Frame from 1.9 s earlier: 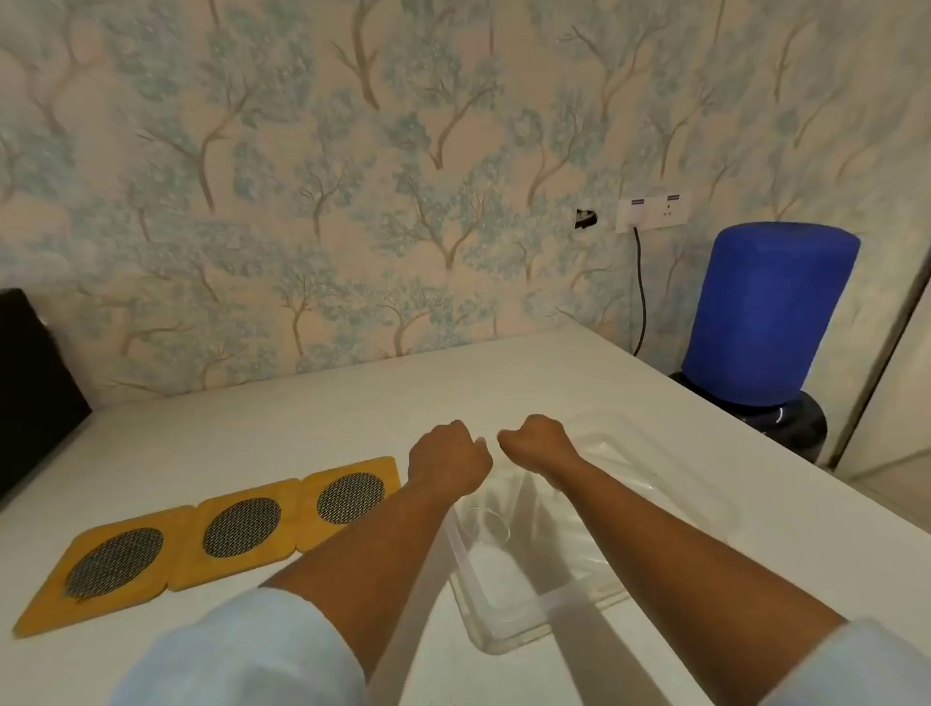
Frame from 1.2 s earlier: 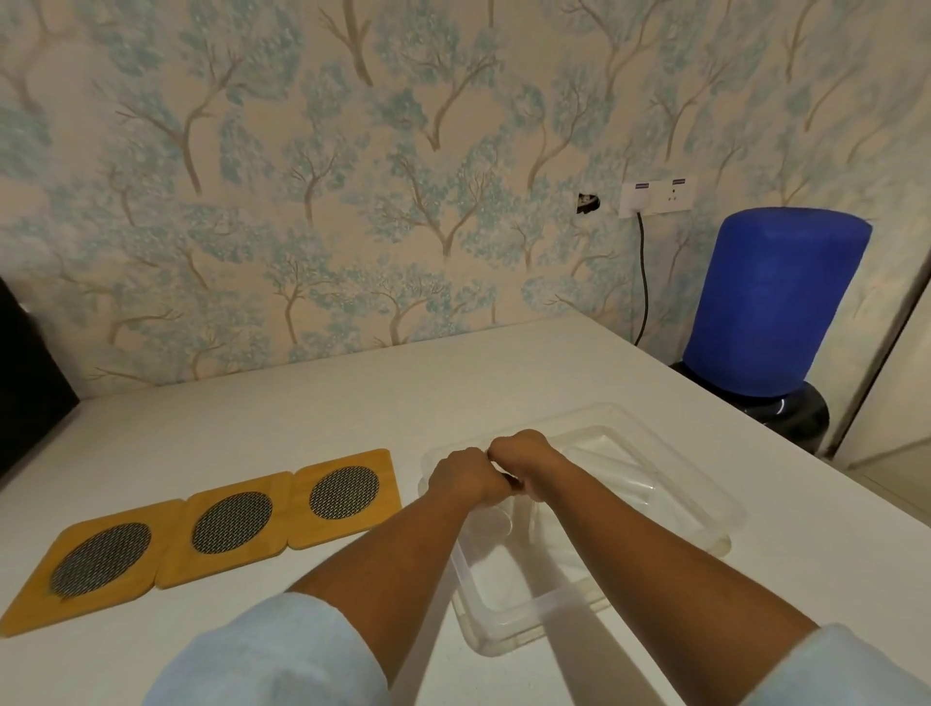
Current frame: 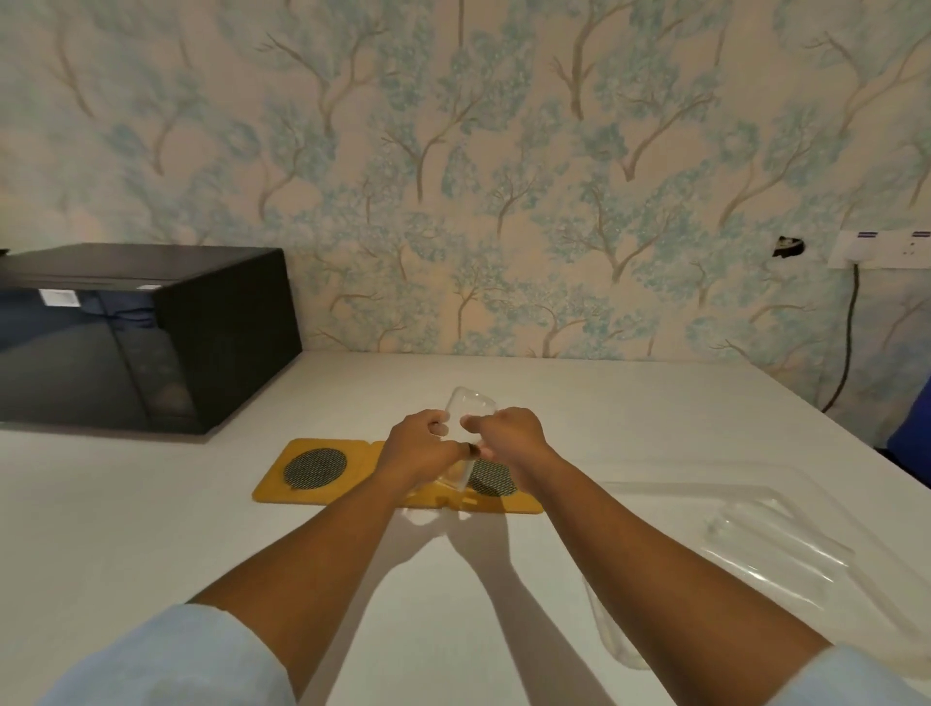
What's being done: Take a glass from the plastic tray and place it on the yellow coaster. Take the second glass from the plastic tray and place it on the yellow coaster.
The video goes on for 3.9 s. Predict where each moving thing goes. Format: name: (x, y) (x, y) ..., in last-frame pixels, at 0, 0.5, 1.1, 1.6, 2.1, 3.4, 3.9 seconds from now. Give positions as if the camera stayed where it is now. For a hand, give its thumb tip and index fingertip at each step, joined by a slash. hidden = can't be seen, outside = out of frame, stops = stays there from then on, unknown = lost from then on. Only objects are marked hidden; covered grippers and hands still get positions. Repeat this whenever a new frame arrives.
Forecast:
clear drinking glass: (463, 434) (356, 430) (301, 428) (301, 433) (298, 434) (305, 443) (305, 443)
left hand: (482, 446)/(449, 413) (376, 452)/(346, 413) (320, 450)/(294, 417) (316, 455)/(294, 422) (313, 455)/(286, 438) (519, 456)/(525, 474) (635, 511)/(642, 511)
right hand: (463, 418)/(479, 426) (354, 428)/(379, 408) (303, 431)/(324, 400) (303, 437)/(321, 408) (304, 451)/(328, 414) (532, 436)/(552, 425) (661, 526)/(683, 506)

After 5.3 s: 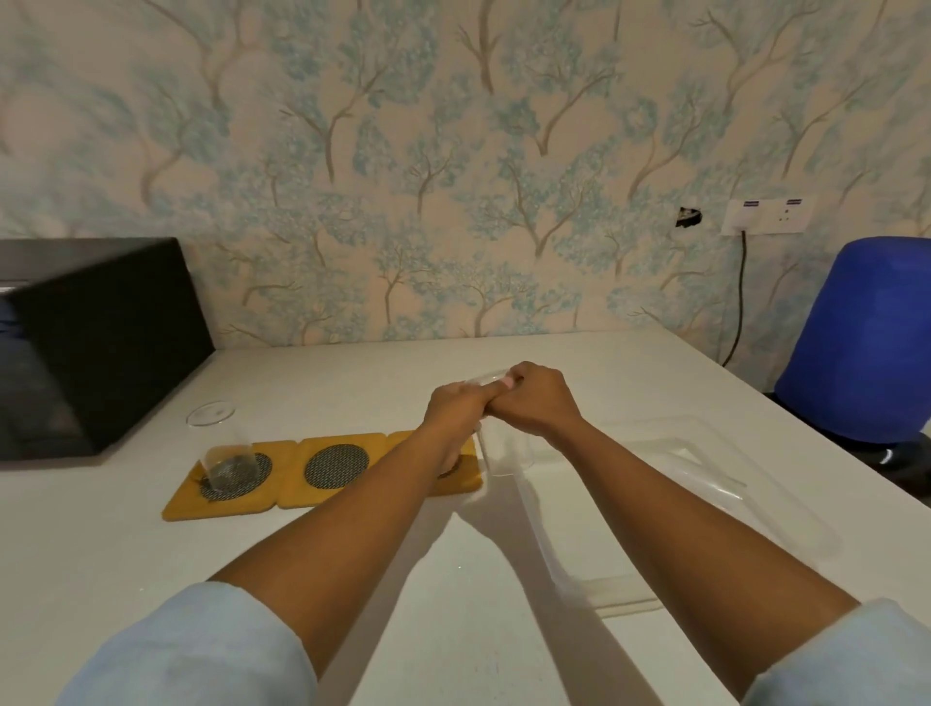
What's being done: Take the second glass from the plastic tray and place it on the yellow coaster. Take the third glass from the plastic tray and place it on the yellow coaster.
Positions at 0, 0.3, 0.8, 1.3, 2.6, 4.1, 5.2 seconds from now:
clear drinking glass: (499, 426) (358, 432) (326, 438) stops
clear drinking glass: (695, 479) (695, 479) (695, 479) (695, 479) (695, 479) (666, 468) (469, 407)
left hand: (510, 380)/(490, 390) (389, 392)/(359, 385) (353, 419)/(319, 396) (346, 424)/(310, 398) (407, 384)/(366, 358) (653, 461)/(647, 483) (465, 379)/(446, 374)
right hand: (484, 403)/(502, 395) (360, 423)/(377, 404) (328, 449)/(348, 415) (323, 447)/(343, 414) (431, 412)/(462, 382) (661, 493)/(676, 454) (448, 412)/(480, 376)

